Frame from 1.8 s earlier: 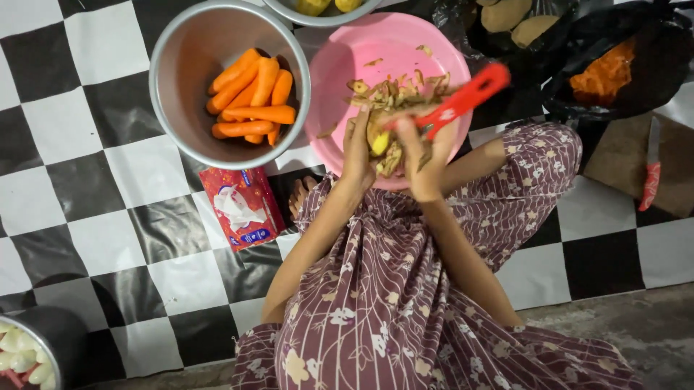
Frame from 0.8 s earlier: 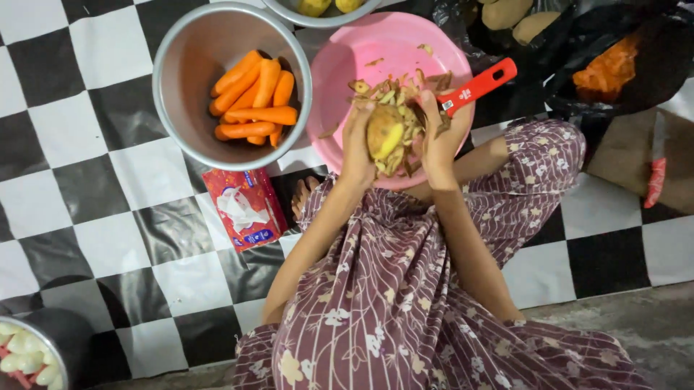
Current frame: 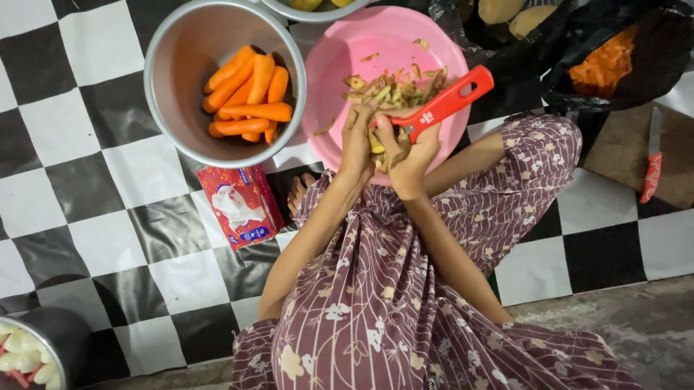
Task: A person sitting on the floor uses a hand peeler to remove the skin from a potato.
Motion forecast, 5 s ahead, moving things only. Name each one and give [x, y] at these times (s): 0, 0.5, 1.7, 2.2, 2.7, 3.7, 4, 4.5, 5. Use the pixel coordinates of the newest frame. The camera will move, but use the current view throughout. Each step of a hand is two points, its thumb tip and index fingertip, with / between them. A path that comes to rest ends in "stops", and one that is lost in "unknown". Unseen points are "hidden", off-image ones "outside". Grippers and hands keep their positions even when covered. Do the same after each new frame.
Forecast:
partly peeled potato: [377, 134] [386, 142] [376, 131] [378, 127] [382, 131] [382, 141] [397, 141] [385, 141] [389, 135]
red hand peeler: [439, 108] [457, 72] [436, 99] [448, 102] [473, 79] [442, 119] [476, 81] [455, 119] [487, 67]
left hand: [374, 105]/[372, 117] [375, 114]/[375, 121] [366, 108]/[369, 120] [365, 108]/[379, 111] [366, 110]/[374, 109] [378, 105]/[382, 113] [386, 110]/[386, 118] [378, 101]/[385, 103] [379, 105]/[386, 101]
right hand: [372, 121]/[403, 108] [418, 74]/[431, 77] [378, 108]/[401, 101] [391, 113]/[398, 103] [436, 79]/[447, 84] [382, 123]/[414, 113] [427, 81]/[450, 79] [389, 124]/[413, 125] [432, 72]/[455, 75]

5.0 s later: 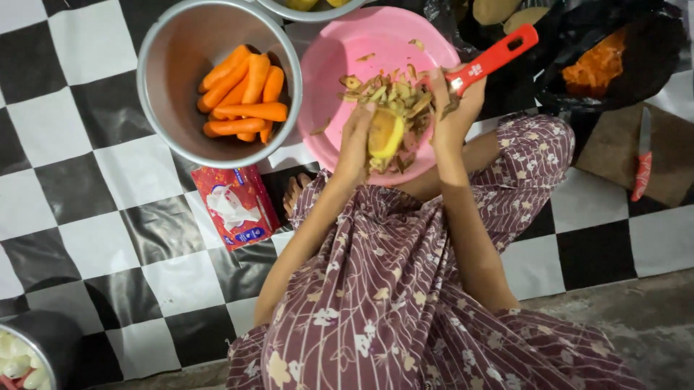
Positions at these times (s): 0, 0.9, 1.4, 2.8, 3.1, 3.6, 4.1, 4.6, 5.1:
partly peeled potato: [385, 133] [374, 125] [378, 129] [375, 134] [371, 131] [373, 126] [375, 131] [378, 128] [395, 143]
red hand peeler: [483, 65] [450, 110] [443, 95] [448, 100] [435, 83] [468, 94] [431, 91] [449, 90] [478, 57]
left hand: [376, 104]/[382, 100] [355, 91]/[381, 100] [367, 97]/[367, 110] [366, 102]/[371, 112] [359, 108]/[365, 110] [349, 98]/[372, 105] [359, 99]/[370, 106] [355, 111]/[374, 109] [371, 121]/[370, 103]
right hand: [428, 70]/[450, 74] [388, 116]/[408, 116] [388, 102]/[408, 101] [387, 108]/[405, 109] [383, 90]/[403, 85] [409, 86]/[431, 87] [372, 102]/[396, 100] [391, 102]/[405, 92] [439, 61]/[452, 61]

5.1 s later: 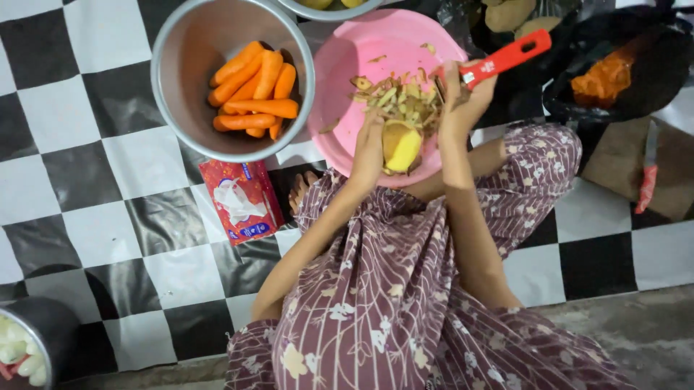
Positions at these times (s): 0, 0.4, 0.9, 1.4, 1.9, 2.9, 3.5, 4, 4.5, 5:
partly peeled potato: [401, 146] [386, 127] [381, 134] [383, 126] [378, 130] [380, 133] [387, 133] [381, 122] [381, 122] [405, 146]
red hand peeler: [491, 65] [472, 104] [441, 114] [473, 92] [436, 98] [444, 112] [469, 100] [493, 88] [433, 128] [492, 83]
left hand: [379, 123]/[379, 104] [368, 97]/[387, 103] [368, 106]/[390, 107] [361, 100]/[381, 105] [363, 109]/[372, 122] [371, 102]/[384, 98] [365, 98]/[379, 108] [357, 98]/[376, 98] [365, 90]/[391, 98] [405, 121]/[414, 110]
right hand: [452, 66]/[464, 68] [405, 101]/[433, 99] [377, 116]/[406, 113] [414, 92]/[433, 95] [378, 108]/[408, 98] [384, 116]/[412, 106] [403, 100]/[431, 100] [442, 79]/[460, 85] [366, 134]/[390, 132] [434, 75]/[454, 83]

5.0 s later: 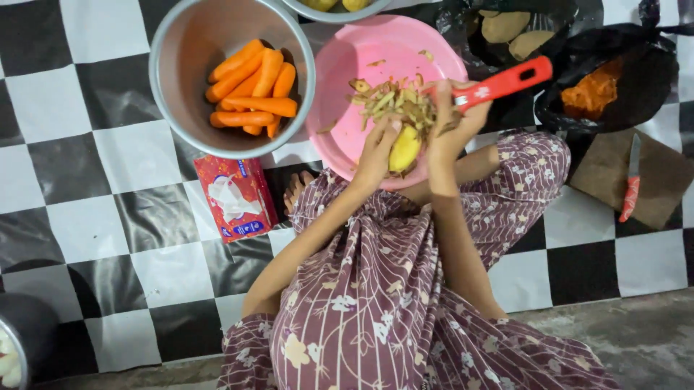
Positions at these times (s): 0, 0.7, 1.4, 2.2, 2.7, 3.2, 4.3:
partly peeled potato: [403, 148] [382, 144] [388, 139] [386, 127] [388, 126] [393, 135] [396, 134]
red hand peeler: [490, 89] [448, 115] [463, 111] [458, 125] [439, 134] [498, 77] [468, 94]
left hand: [404, 124]/[413, 114] [380, 110]/[395, 116] [381, 104]/[391, 115] [381, 100]/[390, 107] [386, 104]/[396, 105] [380, 112]/[396, 108] [381, 104]/[393, 108]
right hand: [435, 79]/[454, 87] [387, 117]/[418, 109] [400, 106]/[435, 102] [409, 121]/[425, 125] [402, 125]/[417, 128] [452, 74]/[466, 77] [415, 97]/[432, 100]

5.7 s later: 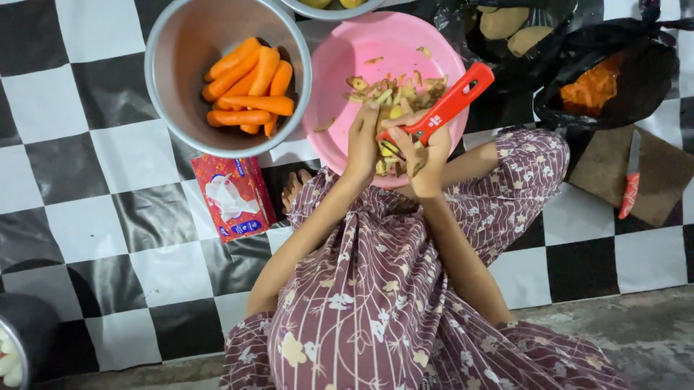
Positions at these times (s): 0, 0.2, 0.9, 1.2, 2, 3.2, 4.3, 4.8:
red hand peeler: [439, 113] [445, 109] [495, 82] [459, 112] [472, 84] [489, 79] [476, 89] [435, 105]
left hand: [378, 105]/[384, 103] [378, 104]/[385, 105] [372, 106]/[382, 104] [366, 98]/[381, 104] [376, 109]/[372, 118] [360, 89]/[374, 97] [361, 98]/[375, 103] [362, 107]/[377, 120]
right hand: [388, 127]/[404, 125] [393, 119]/[408, 120] [457, 81]/[467, 85] [400, 120]/[416, 123] [413, 86]/[440, 81] [437, 79]/[459, 82] [421, 86]/[437, 93] [381, 110]/[403, 106]

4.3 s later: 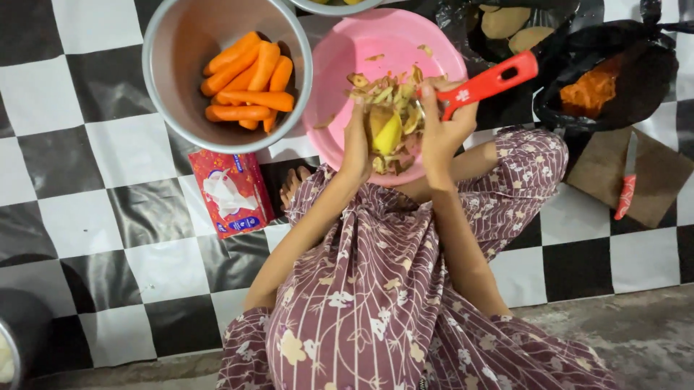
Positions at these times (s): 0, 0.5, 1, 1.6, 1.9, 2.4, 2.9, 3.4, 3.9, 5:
red hand peeler: [477, 88] [436, 103] [481, 84] [443, 89] [496, 82] [456, 105] [493, 91] [475, 108] [438, 122] [448, 115]
left hand: [361, 95]/[375, 101] [362, 104]/[377, 117] [364, 102]/[380, 103] [362, 106]/[374, 112] [367, 107]/[379, 102] [370, 109]/[374, 107] [365, 105]/[380, 102] [366, 96]/[388, 102] [366, 91]/[392, 101] [379, 104]/[386, 100]
right hand: [422, 84]/[438, 91] [381, 107]/[404, 104] [425, 82]/[442, 89] [394, 88]/[412, 90] [460, 72]/[469, 79] [395, 107]/[423, 100] [445, 80]/[462, 89] [428, 101]/[441, 108] [386, 123]/[402, 125] [386, 121]/[416, 112]

